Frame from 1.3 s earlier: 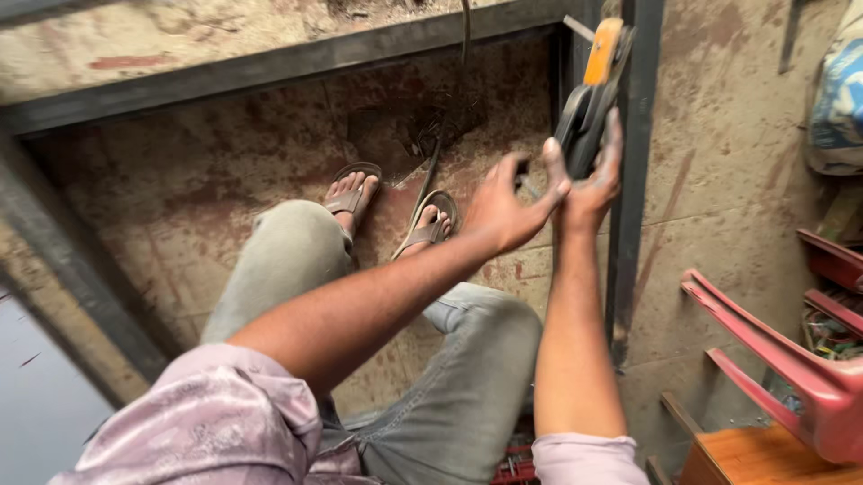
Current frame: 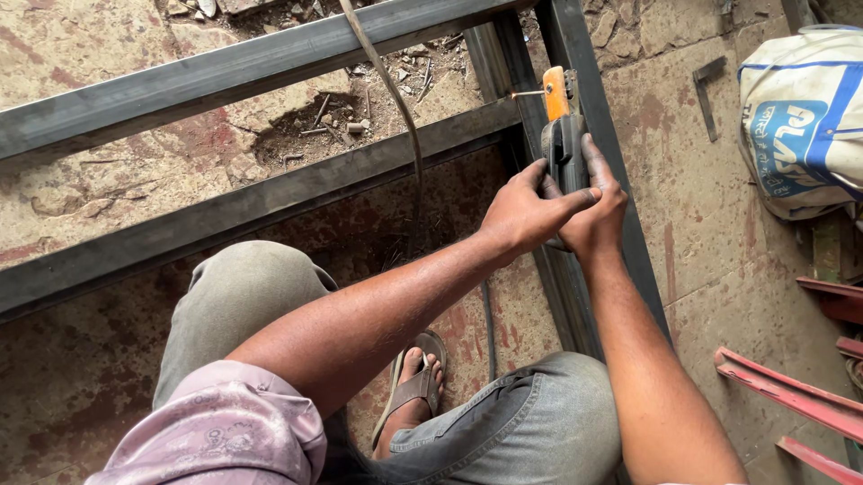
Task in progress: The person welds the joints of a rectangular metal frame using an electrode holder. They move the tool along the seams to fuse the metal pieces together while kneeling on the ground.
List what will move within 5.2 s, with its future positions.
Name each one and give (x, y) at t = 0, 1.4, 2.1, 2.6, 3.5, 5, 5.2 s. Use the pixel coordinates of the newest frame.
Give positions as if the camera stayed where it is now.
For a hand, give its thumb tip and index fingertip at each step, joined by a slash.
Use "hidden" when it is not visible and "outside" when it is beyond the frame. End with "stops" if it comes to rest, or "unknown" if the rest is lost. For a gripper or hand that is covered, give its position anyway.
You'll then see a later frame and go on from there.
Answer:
left hand: (595, 197)/(538, 161) (591, 202)/(541, 159) (590, 202)/(539, 156) (587, 202)/(542, 161) (587, 201)/(537, 160) (584, 206)/(532, 156) (580, 208)/(536, 163)

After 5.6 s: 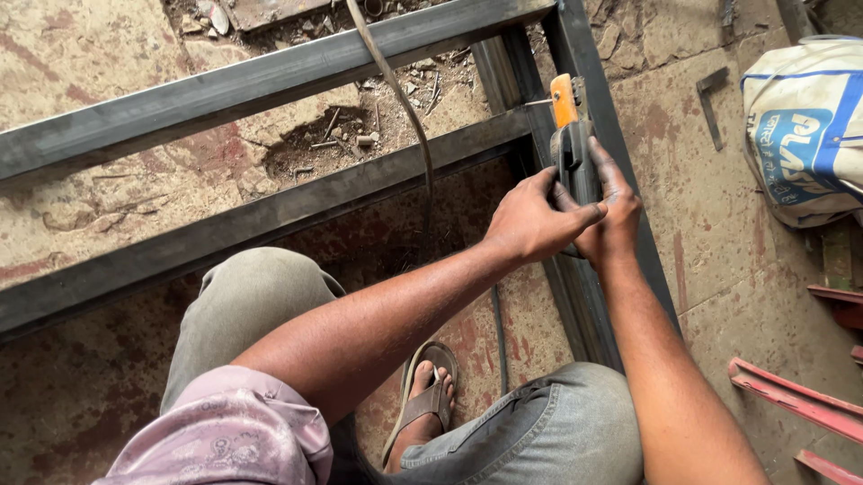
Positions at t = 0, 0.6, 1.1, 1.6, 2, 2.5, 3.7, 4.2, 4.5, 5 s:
left hand: (600, 215)/(548, 167) (599, 213)/(550, 163) (599, 193)/(564, 170) (600, 195)/(558, 167) (602, 198)/(564, 169) (596, 200)/(562, 177) (597, 206)/(558, 170) (595, 208)/(550, 170) stops

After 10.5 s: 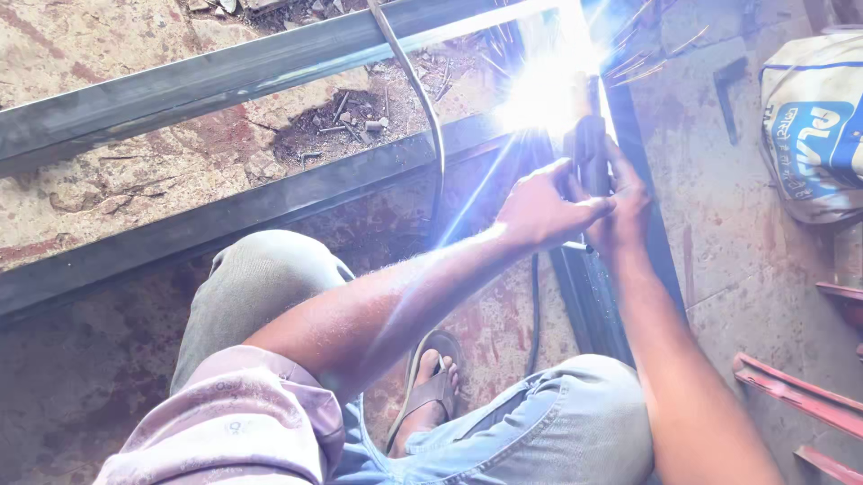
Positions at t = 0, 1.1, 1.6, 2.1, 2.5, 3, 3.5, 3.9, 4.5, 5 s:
left hand: (607, 208)/(558, 157) (606, 211)/(561, 159) (602, 211)/(558, 165) (601, 212)/(561, 170) (607, 211)/(562, 163) (606, 212)/(568, 173) (605, 210)/(559, 164) stops
right hand: (593, 164)/(601, 127) (577, 172)/(602, 130) (569, 182)/(611, 137) (565, 186)/(605, 142) (573, 183)/(612, 138) (566, 186)/(607, 141) (568, 183)/(610, 138) (564, 182)/(605, 137) (566, 184)/(609, 140) (593, 163)/(596, 132)

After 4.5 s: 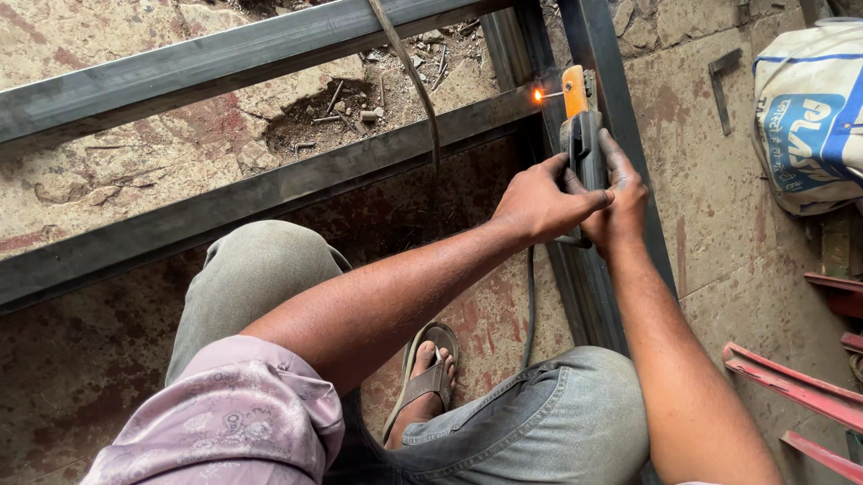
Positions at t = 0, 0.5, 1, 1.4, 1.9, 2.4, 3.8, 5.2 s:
right hand: (564, 176)/(607, 131) (592, 154)/(594, 123) (566, 178)/(608, 133) stops

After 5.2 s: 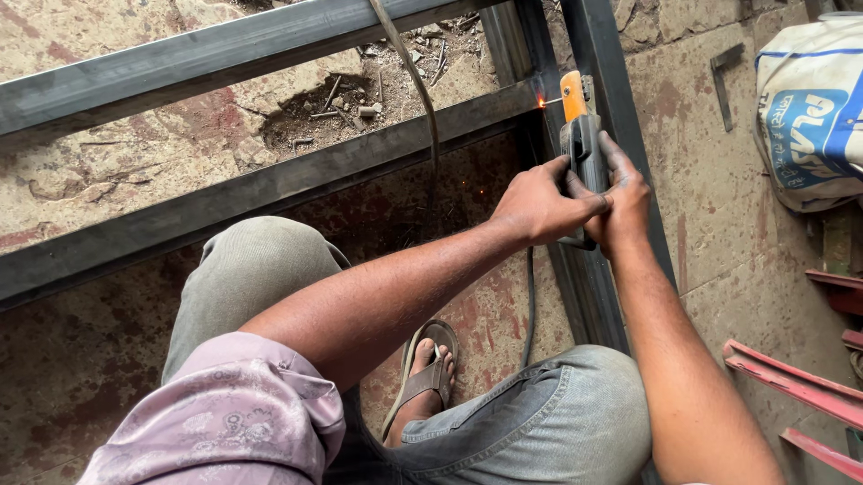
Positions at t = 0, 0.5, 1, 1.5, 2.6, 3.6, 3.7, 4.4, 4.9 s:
black and orange electrode holder: (581, 137) (591, 136) (566, 171) stops
left hand: (604, 206)/(558, 160) (608, 207)/(571, 155) (618, 212)/(596, 209) (631, 249)/(583, 226) (619, 262)/(582, 239) (612, 265)/(575, 244) (615, 270)/(590, 248) (608, 269)/(578, 247) (598, 272)/(575, 253)
right hand: (566, 180)/(608, 136) (580, 169)/(601, 124) (585, 224)/(589, 164) (601, 200)/(582, 161) (600, 190)/(579, 159) (597, 190)/(587, 164) (603, 183)/(577, 164) (599, 181)/(578, 159) (605, 186)/(581, 161)

